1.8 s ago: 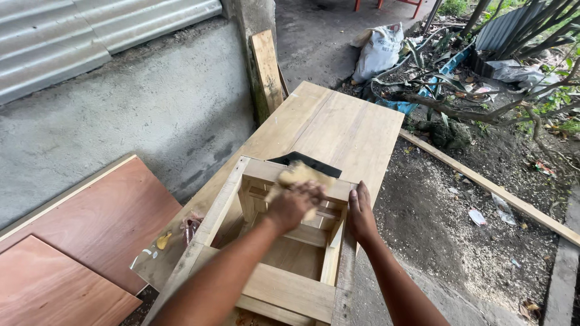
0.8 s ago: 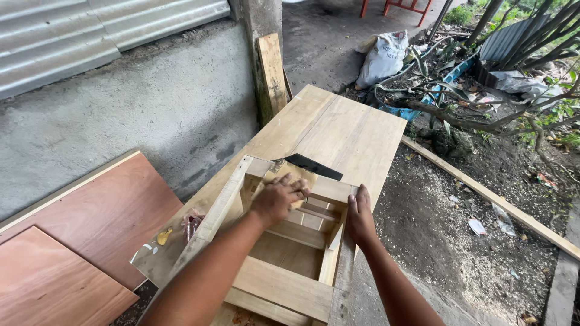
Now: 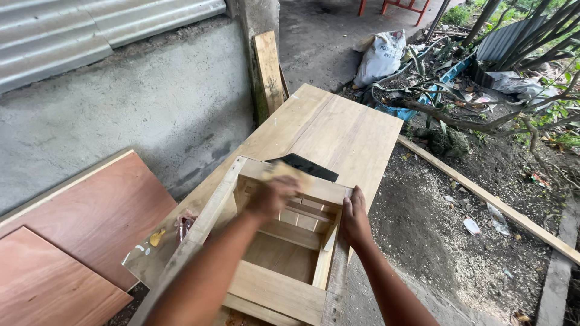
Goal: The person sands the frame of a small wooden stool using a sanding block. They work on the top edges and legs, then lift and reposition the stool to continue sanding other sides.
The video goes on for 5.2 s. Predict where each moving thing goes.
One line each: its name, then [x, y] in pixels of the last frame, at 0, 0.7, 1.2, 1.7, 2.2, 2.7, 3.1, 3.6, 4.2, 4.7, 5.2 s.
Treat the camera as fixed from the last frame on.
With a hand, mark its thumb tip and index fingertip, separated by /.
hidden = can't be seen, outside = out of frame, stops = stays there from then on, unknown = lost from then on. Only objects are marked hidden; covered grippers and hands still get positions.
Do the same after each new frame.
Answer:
folded tan and black sandpaper: [285, 174] [285, 175] [300, 177] [332, 173] [330, 183] [316, 183] [274, 174] [283, 175] [285, 176] [284, 173] [292, 172]
small wooden stool: [267, 247] [266, 249] [264, 249] [267, 251] [271, 248] [277, 248] [278, 249] [277, 247] [284, 246] stops
left hand: [290, 188]/[298, 189] [294, 185]/[300, 184] [304, 184]/[310, 180] [325, 166]/[321, 164] [253, 191]/[234, 162] [254, 190]/[237, 164] [248, 182]/[240, 164] [249, 180]/[244, 164] [250, 179]/[248, 162] stops
right hand: [348, 198]/[358, 187] [349, 203]/[358, 187] [346, 201]/[355, 184] [338, 180]/[338, 176] [326, 195]/[320, 178] [310, 197]/[296, 181] [272, 193]/[260, 175] [275, 198]/[263, 178] [279, 199]/[269, 178] stops

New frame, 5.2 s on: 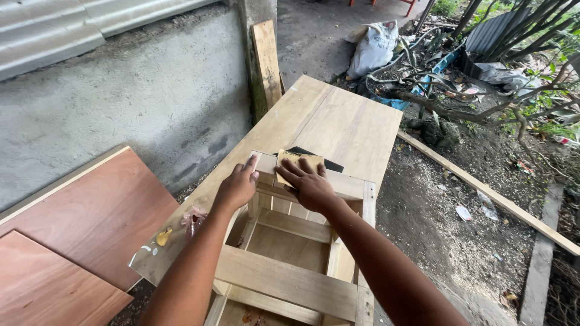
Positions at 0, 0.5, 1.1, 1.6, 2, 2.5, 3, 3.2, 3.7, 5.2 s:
folded tan and black sandpaper: [300, 167] [293, 164] [310, 170] [299, 161] [336, 170] [313, 167] [307, 166] [285, 158] [273, 155] [271, 153]
left hand: [256, 174]/[254, 156] [257, 174]/[256, 157] [258, 172]/[256, 155] [260, 173]/[259, 155] [262, 172]/[261, 154] [263, 173]/[263, 156] [262, 174]/[263, 157] [257, 171]/[250, 156] [251, 170]/[253, 184] [257, 170]/[258, 176]
right hand: [289, 190]/[279, 170] [281, 189]/[270, 171] [303, 194]/[292, 174] [287, 184]/[278, 165] [324, 190]/[317, 171] [304, 191]/[292, 174] [297, 189]/[286, 172] [274, 178]/[265, 162] [264, 175]/[255, 162] [261, 171]/[254, 155]

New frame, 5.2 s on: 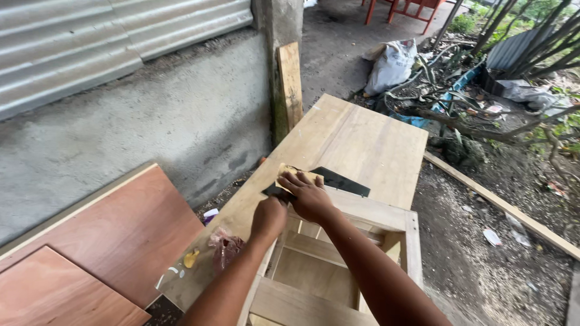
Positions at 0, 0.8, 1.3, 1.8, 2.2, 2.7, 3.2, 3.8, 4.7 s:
folded tan and black sandpaper: [299, 178] [318, 187] [301, 180] [392, 202] [421, 216] [408, 205] [400, 209] [395, 235] [400, 231]
small wooden stool: [328, 263] [330, 262] [329, 263] [333, 271] [329, 266] [327, 267] [315, 267] stops
left hand: [285, 196]/[285, 201] [283, 191]/[279, 199] [284, 196]/[287, 204] [283, 191]/[281, 201] [283, 190]/[280, 199] [366, 205]/[363, 187] [387, 215]/[382, 198] [382, 213]/[378, 200] [348, 209]/[353, 193]
right hand: [288, 197]/[281, 180] [324, 196]/[315, 177] [287, 193]/[286, 175] [386, 214]/[374, 191] [411, 227]/[405, 223] [404, 216]/[407, 199] [395, 228]/[401, 209] [392, 260]/[397, 234] [389, 242]/[387, 215]

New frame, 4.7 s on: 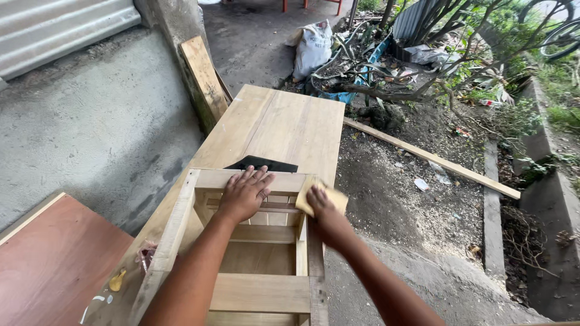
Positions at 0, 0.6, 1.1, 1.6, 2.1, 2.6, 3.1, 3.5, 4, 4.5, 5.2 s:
folded tan and black sandpaper: [320, 198] [332, 184] [337, 200] [326, 196] [330, 202] [330, 213] [334, 216] [336, 241] [324, 187] [336, 211] [343, 243]
small wooden stool: [246, 253] [258, 248] [265, 247] stops
left hand: [269, 190]/[272, 174] [286, 194]/[292, 177] [292, 197]/[297, 175] [291, 199]/[298, 176] [293, 201]/[298, 175] [295, 201]/[300, 174] [296, 203]/[300, 175] [296, 203]/[299, 175] [296, 202]/[298, 175] [295, 202]/[297, 173] [295, 207]/[294, 172]
right hand: [313, 211]/[307, 187] [318, 195]/[321, 177] [324, 217]/[328, 195] [322, 215]/[328, 192] [322, 224]/[331, 198] [322, 230]/[331, 203] [326, 237]/[336, 212] [332, 263]/[336, 235] [314, 201]/[327, 180] [310, 229]/[318, 201] [314, 258]/[319, 232]

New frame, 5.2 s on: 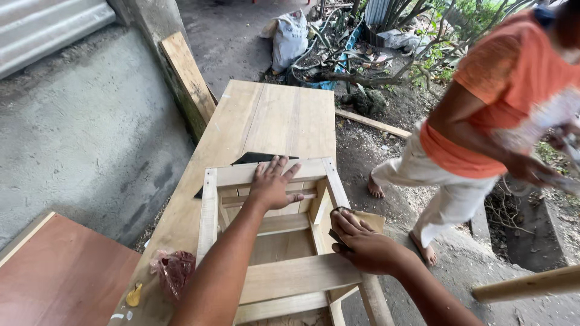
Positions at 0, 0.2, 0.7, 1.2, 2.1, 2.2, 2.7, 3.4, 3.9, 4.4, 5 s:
folded tan and black sandpaper: [357, 225] [344, 194] [342, 190] [350, 219] [328, 177] [330, 183] [331, 190] [330, 186] [324, 178] [279, 234] [215, 239]
small wooden stool: [279, 242] [278, 240] [276, 240] [275, 242] [262, 239] [262, 240] [263, 240] [261, 239] [257, 235] [256, 232] [263, 230]
left hand: [304, 197]/[298, 162] [303, 197]/[296, 163] [303, 199]/[295, 165] [315, 223]/[317, 176] [333, 190]/[314, 176] [332, 195]/[313, 179] [331, 195]/[319, 185] [333, 195]/[318, 185] [333, 192]/[324, 183] [318, 234]/[313, 237] [256, 242]/[254, 236]
right hand: [332, 243]/[332, 218] [320, 212]/[322, 188] [317, 209]/[321, 185] [354, 228]/[350, 229] [353, 197]/[325, 192] [351, 197]/[321, 197] [357, 199]/[330, 193] [363, 200]/[336, 194] [356, 200]/[327, 196] [329, 227]/[328, 204] [316, 234]/[333, 206]

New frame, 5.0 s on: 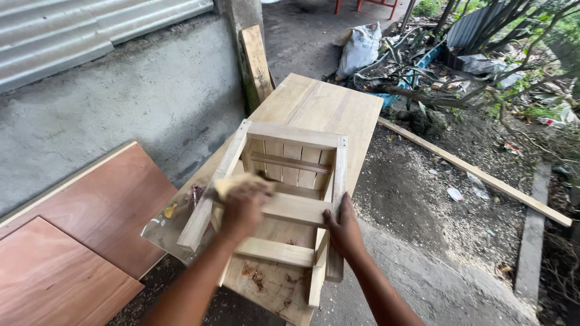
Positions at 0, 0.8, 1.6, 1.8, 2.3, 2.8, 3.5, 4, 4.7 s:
folded tan and black sandpaper: [239, 186] [301, 190] [232, 180] [288, 187] [292, 185] [261, 179] [257, 181] [229, 179] [289, 191]
left hand: [271, 198]/[271, 194] [320, 200]/[319, 196] [274, 189]/[277, 192] [312, 198]/[312, 196] [319, 201]/[320, 194] [287, 192]/[287, 184] [277, 189]/[276, 189] [263, 192]/[267, 189] [302, 194]/[299, 198]
right hand: [325, 209]/[349, 191] [335, 227]/[349, 186] [321, 223]/[337, 184] [318, 222]/[336, 185] [316, 214]/[334, 181] [321, 218]/[332, 181] stops

